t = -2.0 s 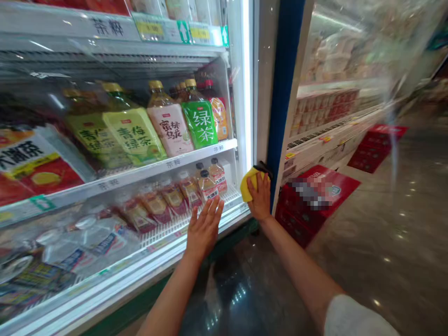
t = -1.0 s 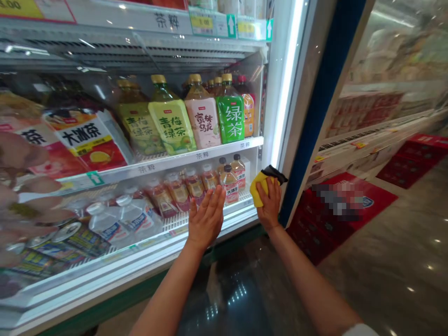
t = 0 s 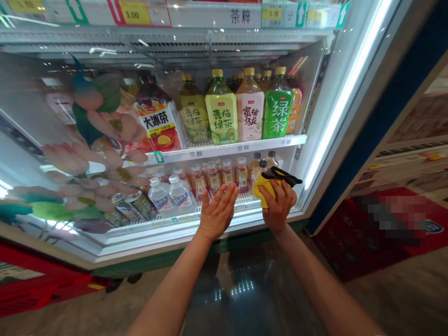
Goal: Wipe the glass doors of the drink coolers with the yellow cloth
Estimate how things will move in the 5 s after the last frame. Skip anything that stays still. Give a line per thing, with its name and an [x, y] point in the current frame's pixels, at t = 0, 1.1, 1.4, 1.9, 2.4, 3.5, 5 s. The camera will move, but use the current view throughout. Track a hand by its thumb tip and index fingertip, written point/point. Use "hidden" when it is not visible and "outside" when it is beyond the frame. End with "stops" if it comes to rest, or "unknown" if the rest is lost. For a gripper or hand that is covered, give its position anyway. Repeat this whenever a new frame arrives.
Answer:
yellow cloth with black edge: [274, 187] [222, 193] [232, 200] [216, 198] [204, 197] [128, 200] [56, 230]
left hand: [231, 204]/[238, 189] [189, 213]/[179, 194] [180, 219]/[167, 200] [169, 226]/[155, 205] [155, 231]/[129, 208] [117, 237]/[59, 218] [64, 248]/outside
right hand: [265, 201]/[259, 189] [214, 212]/[201, 196] [223, 217]/[210, 204] [209, 215]/[193, 202] [192, 216]/[180, 201] [124, 225]/[96, 210] [59, 251]/[17, 250]

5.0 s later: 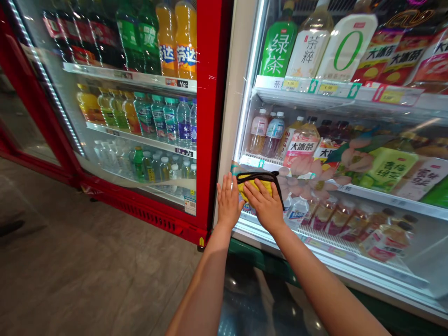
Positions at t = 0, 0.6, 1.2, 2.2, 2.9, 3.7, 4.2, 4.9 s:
yellow cloth with black edge: [258, 189] [244, 196] [229, 172] [240, 157] [239, 162] [232, 165] [244, 171] [283, 152]
left hand: [241, 200]/[233, 178] [231, 206]/[226, 187] [221, 193]/[216, 172] [229, 179]/[231, 157] [243, 174]/[247, 152] [244, 177]/[248, 155] [252, 184]/[269, 169] [292, 166]/[307, 141]
right hand: [251, 201]/[242, 190] [242, 204]/[233, 197] [230, 187]/[221, 178] [240, 174]/[231, 160] [248, 183]/[240, 168] [294, 196]/[284, 183] [294, 196]/[291, 175] [322, 197]/[327, 174]

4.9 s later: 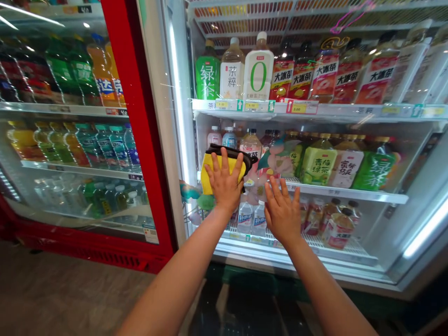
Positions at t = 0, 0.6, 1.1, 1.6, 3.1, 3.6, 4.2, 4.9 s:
yellow cloth with black edge: [225, 169] [253, 179] [268, 172] [283, 169] [334, 165] [353, 165] [386, 181] [373, 214]
left hand: [238, 179]/[241, 156] [266, 192]/[277, 173] [280, 186]/[293, 164] [298, 183]/[310, 156] [338, 180]/[366, 163] [360, 184]/[388, 169] [389, 194]/[427, 180] [383, 227]/[413, 223]
right hand: [266, 205]/[264, 183] [289, 208]/[289, 187] [312, 207]/[314, 184] [330, 197]/[327, 177] [393, 206]/[402, 184] [414, 208]/[426, 185] outside outside

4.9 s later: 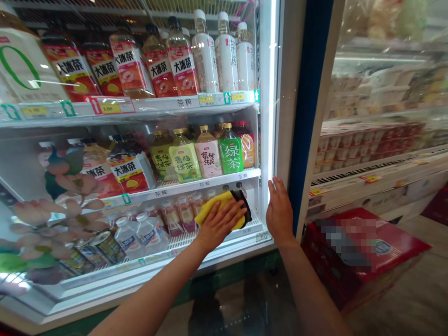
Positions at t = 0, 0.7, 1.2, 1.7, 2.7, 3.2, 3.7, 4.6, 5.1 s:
yellow cloth with black edge: [224, 209] [259, 186] [265, 163] [261, 155] [252, 156] [261, 157] [267, 154] [270, 131] [263, 128]
left hand: [234, 217]/[248, 207] [265, 199]/[280, 189] [272, 180]/[287, 167] [270, 172]/[286, 156] [260, 173]/[273, 155] [247, 170]/[262, 155] [250, 175]/[264, 160] [218, 169]/[218, 141] [211, 164]/[205, 134]
right hand: [274, 198]/[267, 179] [288, 195]/[284, 176] [302, 190]/[300, 169] [307, 188]/[306, 164] [302, 178]/[297, 156] [266, 172]/[265, 153] [265, 163]/[268, 141] [258, 146]/[260, 120] [244, 143]/[249, 117]

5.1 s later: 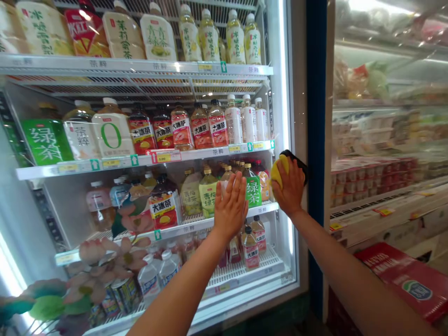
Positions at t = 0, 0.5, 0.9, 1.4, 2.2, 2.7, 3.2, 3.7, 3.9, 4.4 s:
yellow cloth with black edge: [287, 171] [265, 175] [266, 186] [252, 189] [229, 213] [225, 209] [208, 210] [186, 216] [169, 203] [147, 203]
left hand: [245, 200]/[246, 178] [237, 201]/[234, 178] [223, 212]/[221, 191] [205, 220]/[199, 198] [187, 232]/[179, 208] [172, 240]/[168, 216] [155, 249]/[141, 227] [124, 253]/[102, 234] [118, 255]/[90, 236] [116, 256]/[90, 236]
right hand: [270, 182]/[275, 162] [251, 188]/[249, 172] [252, 196]/[249, 180] [237, 200]/[240, 178] [220, 225]/[208, 212] [212, 222]/[204, 204] [199, 223]/[187, 205] [181, 225]/[168, 208] [162, 214]/[153, 193] [136, 219]/[128, 197]

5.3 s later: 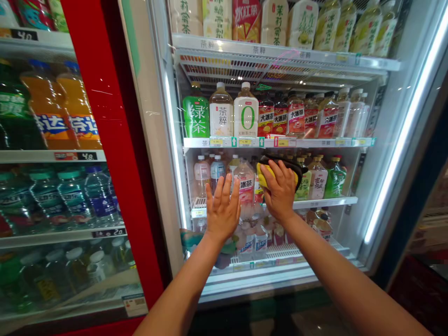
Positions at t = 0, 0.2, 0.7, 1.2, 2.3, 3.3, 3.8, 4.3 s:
yellow cloth with black edge: [278, 174] [259, 192] [244, 195] [227, 195] [207, 185] [179, 167] [185, 147] [206, 138]
left hand: [238, 201]/[239, 181] [230, 201]/[228, 181] [212, 206]/[206, 185] [197, 210]/[189, 190] [173, 228]/[163, 204] [155, 216]/[140, 191] [161, 192]/[147, 165] [165, 179]/[153, 149]
right hand: [265, 187]/[260, 168] [250, 203]/[239, 191] [235, 207]/[221, 195] [219, 207]/[204, 197] [198, 201]/[182, 194] [173, 188]/[151, 182] [173, 165]/[156, 150] [189, 158]/[175, 135]

